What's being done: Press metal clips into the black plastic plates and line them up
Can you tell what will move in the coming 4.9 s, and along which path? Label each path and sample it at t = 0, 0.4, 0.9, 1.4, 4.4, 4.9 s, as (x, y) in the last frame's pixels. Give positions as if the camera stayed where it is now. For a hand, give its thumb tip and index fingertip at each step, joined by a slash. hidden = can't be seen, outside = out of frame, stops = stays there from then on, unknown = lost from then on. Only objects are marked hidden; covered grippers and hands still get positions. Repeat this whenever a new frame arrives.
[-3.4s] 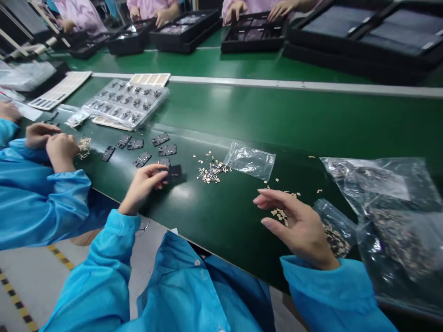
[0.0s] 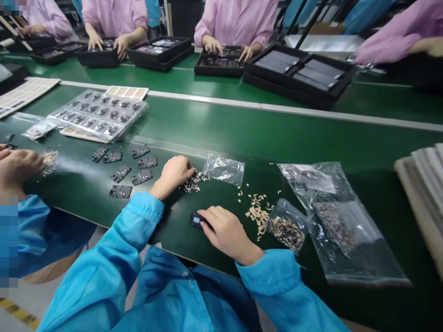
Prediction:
left hand: (193, 169)/(188, 172) (193, 168)/(192, 168) (202, 177)/(198, 178) (202, 176)/(197, 179) (225, 204)/(225, 199) (228, 204)/(239, 194)

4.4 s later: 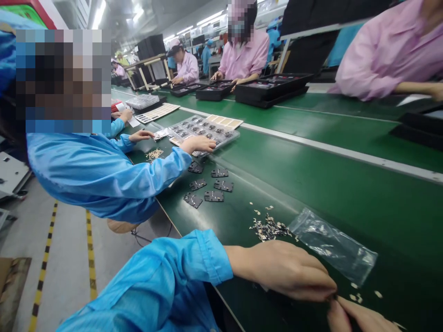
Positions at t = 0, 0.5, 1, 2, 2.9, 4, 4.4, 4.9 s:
small metal clip: hidden hidden (354, 300) (369, 306) (365, 304) (368, 313) (368, 315) (361, 283)
left hand: (334, 298)/(328, 287) (343, 303)/(369, 301) (339, 301)/(347, 298) (361, 310)/(370, 317) (345, 305)/(374, 325) (351, 308)/(378, 331) (347, 309)/outside (351, 281)/(357, 283)

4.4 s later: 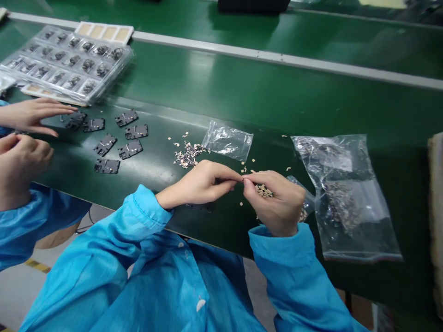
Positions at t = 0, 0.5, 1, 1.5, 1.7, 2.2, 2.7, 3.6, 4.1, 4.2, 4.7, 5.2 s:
black plastic plate: (201, 206) (201, 206) (201, 206) (215, 197) (245, 181) (243, 184) (241, 184) (238, 188) (239, 186) stops
small metal clip: (242, 179) (237, 160) (221, 140) (212, 134) (218, 141) (231, 176) (232, 184) (231, 186) (231, 186) (231, 186) stops
left hand: (233, 183)/(247, 186) (231, 163)/(235, 162) (220, 140)/(222, 140) (212, 137)/(210, 136) (220, 146)/(217, 145) (228, 177)/(229, 180) (229, 185)/(227, 188) (228, 186)/(224, 191) (229, 187)/(221, 192) (229, 186)/(223, 192) (231, 186)/(225, 189) (231, 183)/(223, 189)
right hand: (247, 177)/(238, 183) (280, 174)/(271, 172) (223, 197)/(226, 185) (219, 198)/(217, 201) (238, 181)/(239, 180) (240, 180)/(237, 184) (240, 182)/(238, 187) (239, 185)/(241, 195) (232, 187)/(227, 187) stops

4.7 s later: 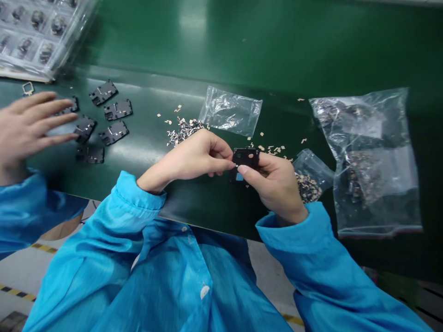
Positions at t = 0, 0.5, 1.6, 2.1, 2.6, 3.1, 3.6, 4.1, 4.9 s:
black plastic plate: (246, 164) (245, 164) (252, 163) (265, 179) (252, 165) (267, 167) stops
left hand: (234, 168)/(227, 172) (235, 164)/(225, 172) (240, 166)/(235, 171) (248, 173)/(252, 173) (246, 162)/(243, 156) (250, 169)/(259, 168) (252, 184)/(260, 179) (251, 186)/(257, 178) (251, 188)/(255, 180)
right hand: (236, 167)/(228, 167) (234, 167)/(227, 170) (241, 164)/(233, 169) (265, 157)/(245, 187) (248, 181)/(250, 146) (269, 179)/(254, 141) (272, 188)/(266, 146) stops

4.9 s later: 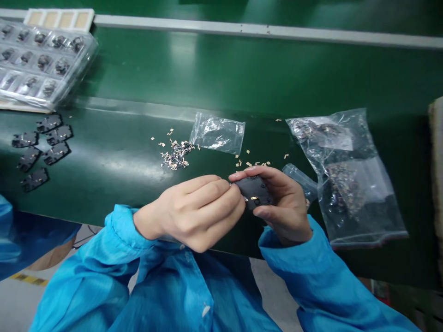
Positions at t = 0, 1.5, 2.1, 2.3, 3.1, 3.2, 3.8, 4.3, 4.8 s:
black plastic plate: (248, 194) (248, 195) (252, 194) (254, 206) (265, 205) (264, 204) (233, 188) stops
left hand: (236, 211)/(241, 202) (237, 215)/(242, 204) (239, 222)/(247, 198) (239, 223)/(250, 207) (250, 260)/(255, 194) (251, 247)/(244, 177) (233, 191)/(228, 196) (236, 188)/(223, 196) (250, 195)/(225, 198)
right hand: (253, 211)/(249, 172) (251, 214)/(246, 175) (256, 209)/(248, 172) (269, 219)/(248, 179) (283, 222)/(266, 178) (280, 220)/(270, 177) (229, 192)/(233, 199) (227, 195)/(230, 197) (225, 197)/(229, 198)

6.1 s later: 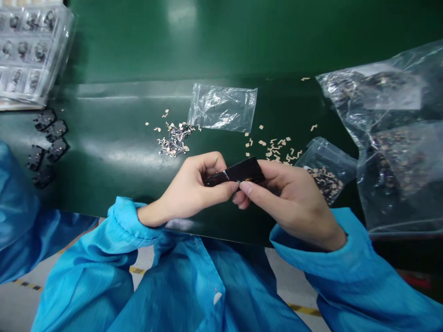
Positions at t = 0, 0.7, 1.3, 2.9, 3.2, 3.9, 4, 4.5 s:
black plastic plate: (235, 175) (235, 176) (230, 172) hidden (101, 142) (95, 149) stops
left hand: (248, 188)/(221, 186) (249, 189)/(221, 185) (238, 168)/(221, 183) unknown
right hand: (230, 184)/(236, 191) (235, 183)/(239, 195) (229, 176)/(228, 183) outside unknown

